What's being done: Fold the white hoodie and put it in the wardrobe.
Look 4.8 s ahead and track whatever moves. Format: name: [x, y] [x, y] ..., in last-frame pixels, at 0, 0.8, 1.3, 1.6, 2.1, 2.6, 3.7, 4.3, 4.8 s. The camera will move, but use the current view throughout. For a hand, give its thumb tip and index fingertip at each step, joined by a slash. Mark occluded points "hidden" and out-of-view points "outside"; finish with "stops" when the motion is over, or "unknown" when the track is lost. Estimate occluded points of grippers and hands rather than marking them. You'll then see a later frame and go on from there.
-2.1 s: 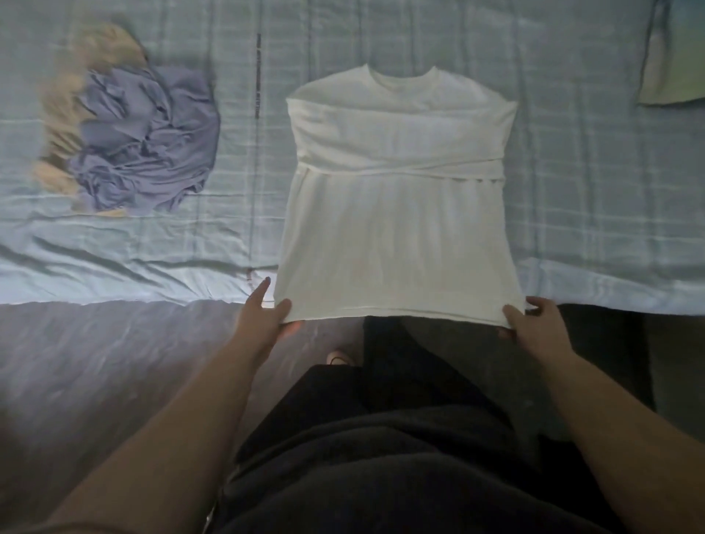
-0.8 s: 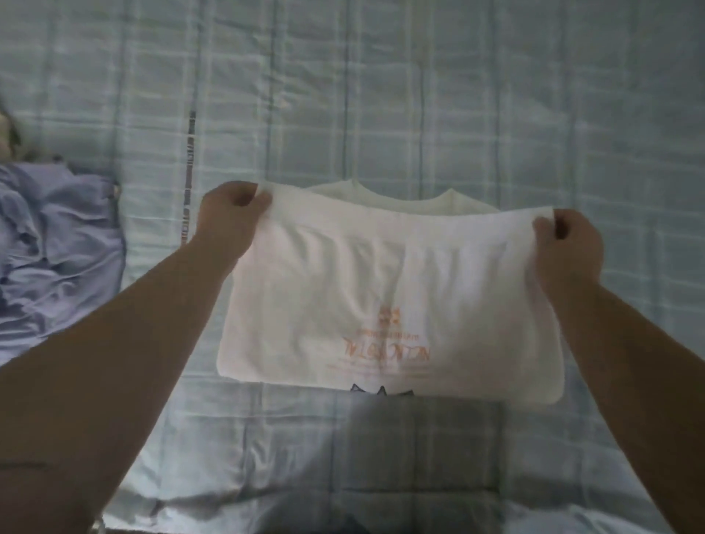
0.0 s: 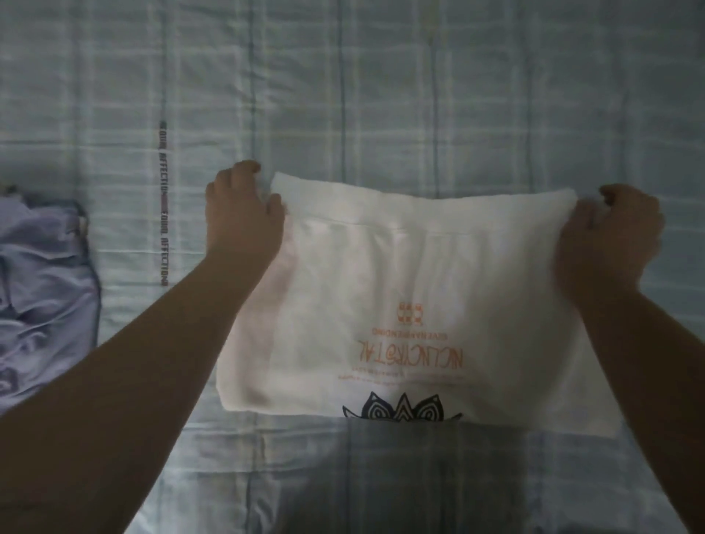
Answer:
white sweatshirt with mandala print: [419, 310] [416, 310] [427, 299] [422, 301] [399, 302] [306, 317] [301, 313] [311, 309] [311, 309]
left hand: [271, 200]/[256, 175] [357, 326]/[347, 288] [663, 304]/[620, 277] [624, 294]/[593, 258] [553, 260]/[572, 226] [224, 251]/[259, 241] [212, 266]/[211, 225] [279, 373]/[283, 326] [271, 421]/[278, 330]
right hand: [588, 206]/[602, 195] [561, 343]/[569, 305] [589, 401]/[592, 392] [588, 394]/[588, 393] [539, 428]/[573, 416] [227, 437]/[232, 392] [251, 427]/[240, 378] [349, 368]/[361, 321] [342, 421]/[352, 347]

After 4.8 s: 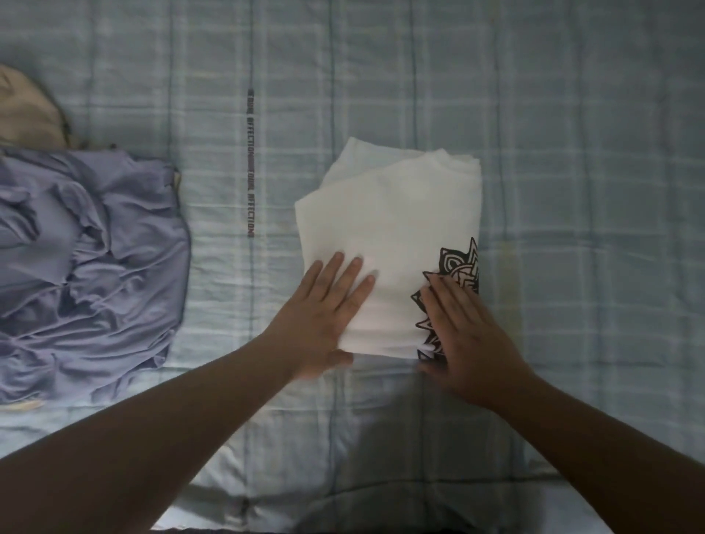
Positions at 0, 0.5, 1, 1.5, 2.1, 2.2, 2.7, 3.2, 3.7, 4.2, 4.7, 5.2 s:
white sweatshirt with mandala print: [393, 253] [392, 266] [392, 270] [405, 225] [397, 228] [397, 228] [401, 224] [414, 255] outside hidden hidden hidden
left hand: [353, 360]/[363, 273] [335, 358]/[359, 280] [332, 321]/[352, 281] [336, 201]/[315, 191] [371, 238]/[367, 197] [372, 240]/[367, 199] [310, 195]/[277, 204] [345, 231]/[331, 254] outside unknown
right hand: [420, 359]/[429, 291] [458, 353]/[444, 290] [467, 332]/[444, 300] [496, 156]/[468, 178] [420, 241]/[430, 194] [418, 244]/[429, 198] [481, 187]/[512, 185] [482, 220]/[471, 255] outside/[572, 506] unknown

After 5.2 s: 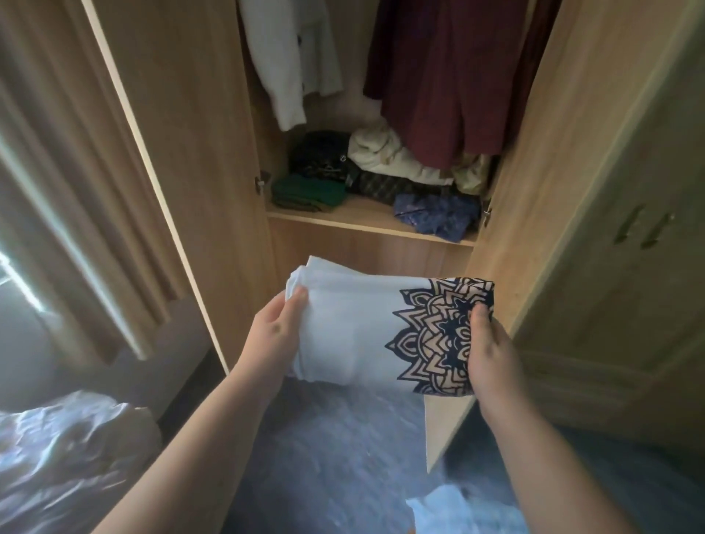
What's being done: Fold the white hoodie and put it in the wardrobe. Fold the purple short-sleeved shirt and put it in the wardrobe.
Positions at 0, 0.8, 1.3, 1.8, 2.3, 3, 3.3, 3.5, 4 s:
white sweatshirt with mandala print: [388, 333] [358, 212] [369, 209] [372, 211] [372, 211] [372, 211] [372, 211] hidden hidden
left hand: [302, 284]/[320, 291] [319, 178]/[325, 189] [342, 183]/[340, 195] [366, 204]/[365, 195] [367, 202]/[368, 192] [414, 245]/[431, 230] [458, 341]/[490, 325] [512, 502]/[560, 484] outside
right hand: [483, 302]/[460, 313] [401, 193]/[394, 209] [399, 189]/[404, 205] [373, 199]/[379, 195] [373, 201]/[378, 196] [436, 267]/[463, 263] [488, 378]/[535, 379] outside outside

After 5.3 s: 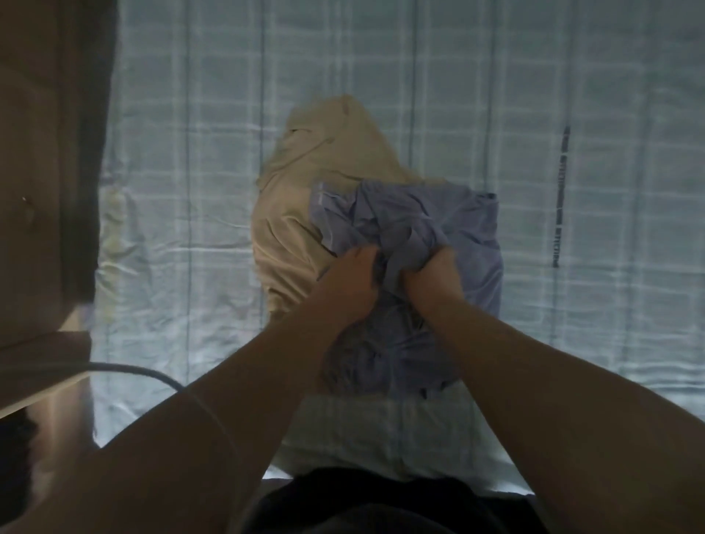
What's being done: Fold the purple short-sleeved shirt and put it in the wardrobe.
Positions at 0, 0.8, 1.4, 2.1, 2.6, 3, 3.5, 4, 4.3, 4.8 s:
purple short-sleeved polo shirt: [405, 281] [421, 322] outside hidden hidden hidden hidden hidden hidden hidden
left hand: [372, 280]/[369, 261] [464, 314]/[450, 328] outside unknown
right hand: [406, 257]/[426, 247] [438, 354]/[424, 344] outside unknown

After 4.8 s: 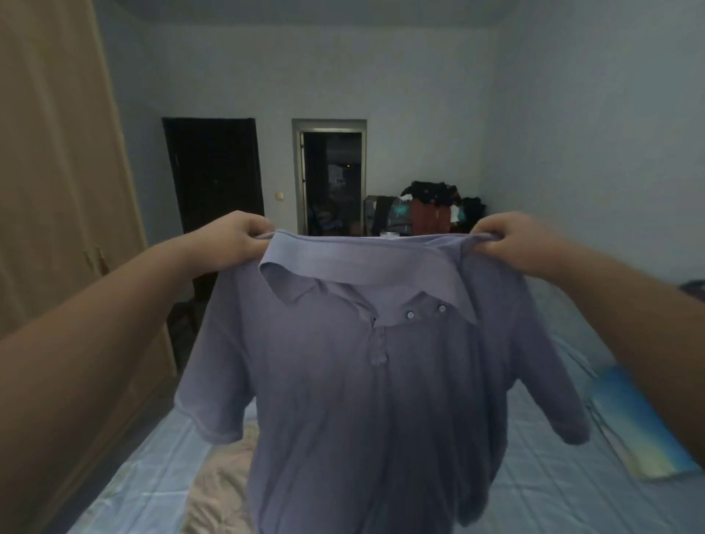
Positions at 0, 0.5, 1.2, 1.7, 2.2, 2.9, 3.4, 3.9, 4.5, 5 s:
purple short-sleeved polo shirt: [380, 391] [382, 410] [388, 424] [407, 463] [470, 470] [473, 480] [450, 479] [446, 462] stops
left hand: [285, 244]/[267, 254] [277, 274]/[267, 281] [299, 299]/[299, 288] [296, 313]/[302, 316] [371, 335]/[371, 351] [391, 404]/[391, 408] [388, 419]/[384, 422] [399, 417]/[398, 409] [397, 427]/[396, 433] [398, 432]/[390, 427]
right hand: [471, 246]/[468, 251] [505, 267]/[493, 272] [525, 283]/[515, 286] [532, 308]/[549, 313] [549, 348]/[548, 355] [482, 401]/[484, 408] [467, 417]/[469, 418] [463, 412]/[458, 404] [462, 425]/[463, 431] [464, 426]/[469, 428]

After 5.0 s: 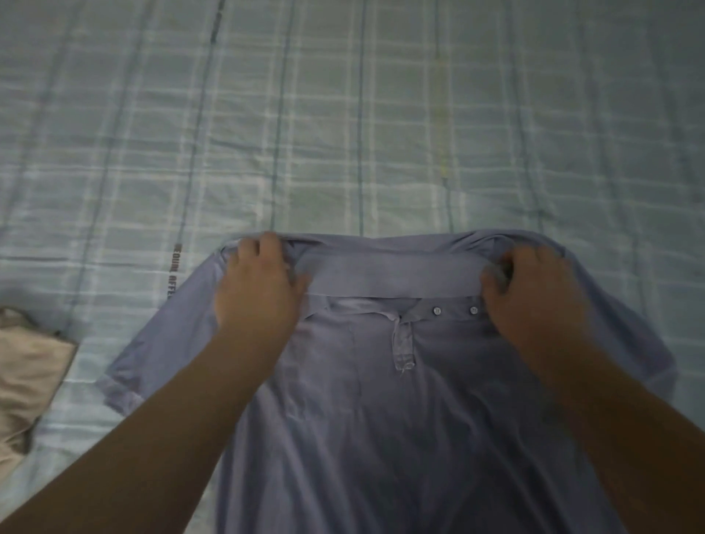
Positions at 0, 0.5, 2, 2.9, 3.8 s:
purple short-sleeved polo shirt: [402, 396] [400, 403] [304, 440] [433, 439] [407, 405]
left hand: [298, 270]/[277, 256] [357, 305]/[337, 256] [68, 331]/[72, 342] [302, 347]/[295, 298] [571, 355]/[561, 310]
right hand: [495, 268]/[507, 269] [445, 294]/[460, 248] [206, 354]/[219, 306] [336, 375]/[344, 330] [666, 366]/[677, 342]

